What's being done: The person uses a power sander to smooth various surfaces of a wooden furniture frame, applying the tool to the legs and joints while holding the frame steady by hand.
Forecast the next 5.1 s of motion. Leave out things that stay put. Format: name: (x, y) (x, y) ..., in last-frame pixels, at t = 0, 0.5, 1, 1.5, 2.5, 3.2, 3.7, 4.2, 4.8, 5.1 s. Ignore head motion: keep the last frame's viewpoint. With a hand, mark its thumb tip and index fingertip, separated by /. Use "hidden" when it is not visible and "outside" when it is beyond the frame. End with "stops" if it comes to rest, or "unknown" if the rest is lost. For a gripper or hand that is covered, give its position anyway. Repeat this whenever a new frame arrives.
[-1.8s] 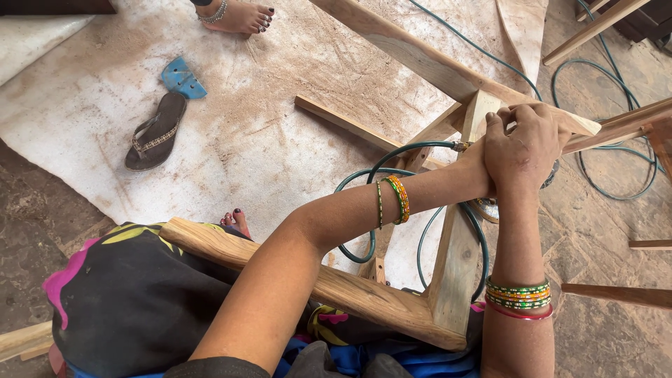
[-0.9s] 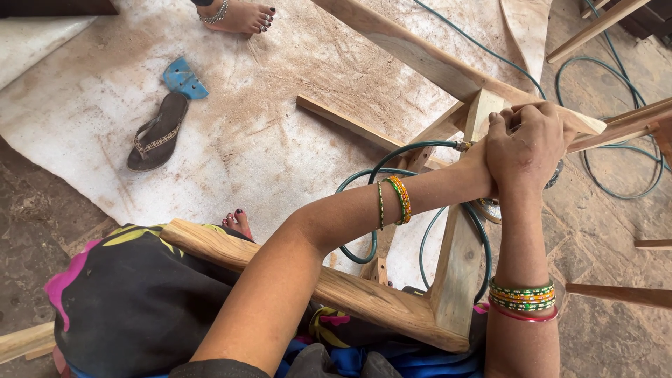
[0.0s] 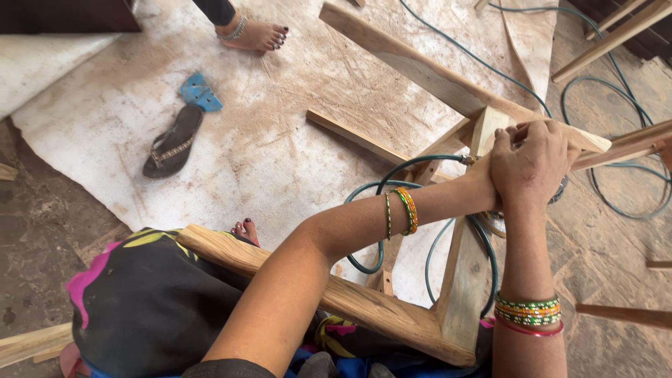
left hand: (518, 195)/(530, 170) (522, 195)/(537, 170) (523, 191)/(535, 166) (529, 191)/(539, 164) (523, 198)/(540, 165) (522, 195)/(529, 172) (526, 198)/(542, 162) (522, 190)/(532, 169) (522, 191)/(533, 169) (523, 196)/(541, 167)

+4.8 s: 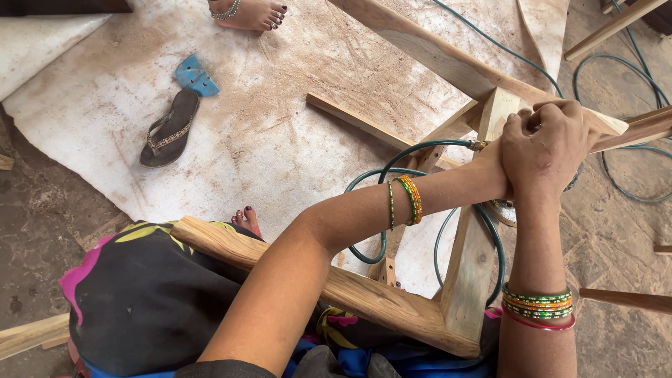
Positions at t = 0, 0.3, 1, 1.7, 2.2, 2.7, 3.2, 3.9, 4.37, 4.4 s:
yellow and black power sander with air hose: (533, 174) (532, 176) (523, 180) (525, 179) (524, 181) (532, 176) (503, 173) (447, 31) (503, 60) (501, 57)
left hand: (532, 177)/(544, 154) (533, 183)/(552, 152) (532, 182)/(547, 156) (526, 183)/(548, 157) (528, 173)/(533, 162) (542, 190)/(554, 172) (526, 178)/(533, 136) (460, 23)/outside (514, 50)/(531, 19) (517, 54)/(528, 22)
right hand: (523, 122)/(525, 133) (515, 125)/(533, 128) (506, 128)/(528, 129) (511, 126)/(531, 129) (515, 124)/(526, 129) (537, 146)/(547, 137) (359, 286)/(360, 278) (296, 305)/(310, 259) (310, 284)/(306, 259) (310, 283)/(306, 260)

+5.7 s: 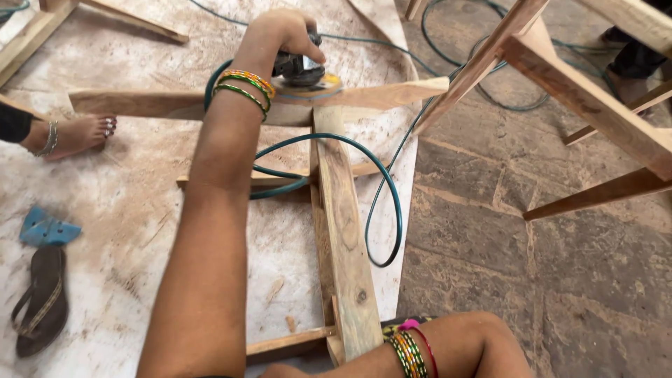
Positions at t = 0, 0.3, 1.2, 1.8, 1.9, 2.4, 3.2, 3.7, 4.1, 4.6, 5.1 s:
yellow and black power sander with air hose: (302, 69) (299, 73) (279, 79) (287, 88) (279, 93) (264, 87) (248, 99) (193, 87) (269, 85) (157, 78) (253, 94)
left hand: (320, 64)/(309, 38) (315, 70)/(303, 32) (288, 65)/(268, 34) (292, 86)/(279, 53) (292, 93)/(278, 63) (273, 79)/(256, 47) (260, 99)/(240, 73) (202, 82)/(175, 51) (284, 79)/(272, 45) (162, 70)/(132, 34) (261, 88)/(240, 62)

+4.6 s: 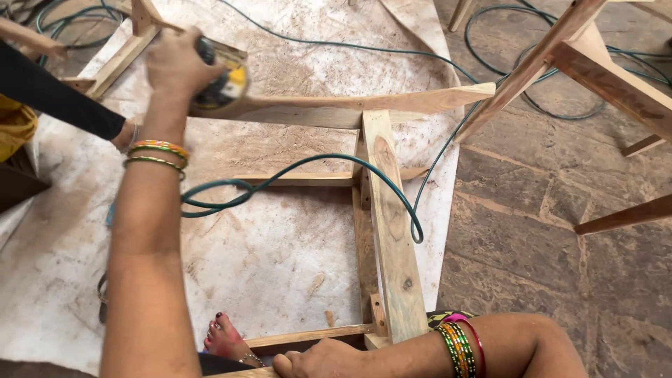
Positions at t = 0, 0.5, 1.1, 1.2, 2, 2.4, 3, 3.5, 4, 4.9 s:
yellow and black power sander with air hose: (216, 78) (299, 94) (209, 93) (195, 96) (213, 104) (228, 103) (284, 94) (189, 91) (302, 103) (207, 114)
left hand: (222, 71)/(200, 39) (306, 89)/(290, 64) (216, 86)/(188, 71) (201, 86)/(172, 74) (225, 98)/(199, 88) (245, 103)/(217, 89) (311, 104)/(285, 80) (199, 85)/(163, 70) (323, 113)/(303, 90) (217, 108)/(190, 100)
right hand: (296, 377)/(295, 368) (296, 373)/(298, 365) (305, 370)/(304, 356) (304, 370)/(302, 356) outside/(288, 358) outside/(285, 355) outside/(282, 361) outside/(291, 370) outside/(284, 363) outside/(289, 369)

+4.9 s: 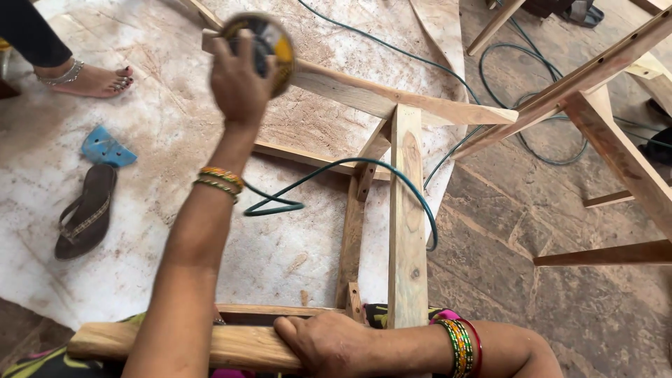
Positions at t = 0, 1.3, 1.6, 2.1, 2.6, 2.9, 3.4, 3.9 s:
yellow and black power sander with air hose: (257, 55) (329, 48) (297, 44) (254, 35) (333, 43) (356, 57) (359, 63) (342, 54)
left hand: (268, 52)/(246, 34) (345, 53)/(337, 27) (306, 37)/(291, 19) (260, 21)/(233, 4) (349, 57)/(336, 26) (372, 67)/(362, 41) (354, 75)/(356, 55) (338, 65)/(338, 43)
right hand: (299, 372)/(291, 335) (310, 363)/(298, 324) (311, 374)/(298, 331) outside/(298, 336) (294, 368)/(291, 320) (336, 99)/(357, 58) (326, 71)/(336, 45) (310, 58)/(319, 34)

